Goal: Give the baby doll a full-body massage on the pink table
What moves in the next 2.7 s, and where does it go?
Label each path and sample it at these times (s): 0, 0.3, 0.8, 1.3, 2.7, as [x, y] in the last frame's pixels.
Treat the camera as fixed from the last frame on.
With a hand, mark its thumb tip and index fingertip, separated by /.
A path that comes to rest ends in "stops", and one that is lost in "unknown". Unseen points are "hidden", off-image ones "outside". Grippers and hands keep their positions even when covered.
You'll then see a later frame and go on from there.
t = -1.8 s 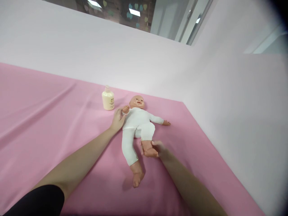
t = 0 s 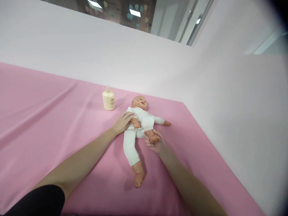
left hand: [132, 120]/[136, 117] [128, 115]/[128, 111] [120, 111]/[118, 108] [130, 119]/[134, 116] [125, 113]/[125, 109]
right hand: [153, 130]/[145, 133] [152, 134]/[142, 138] [154, 153]/[142, 159] [153, 130]/[146, 135] [154, 142]/[144, 148]

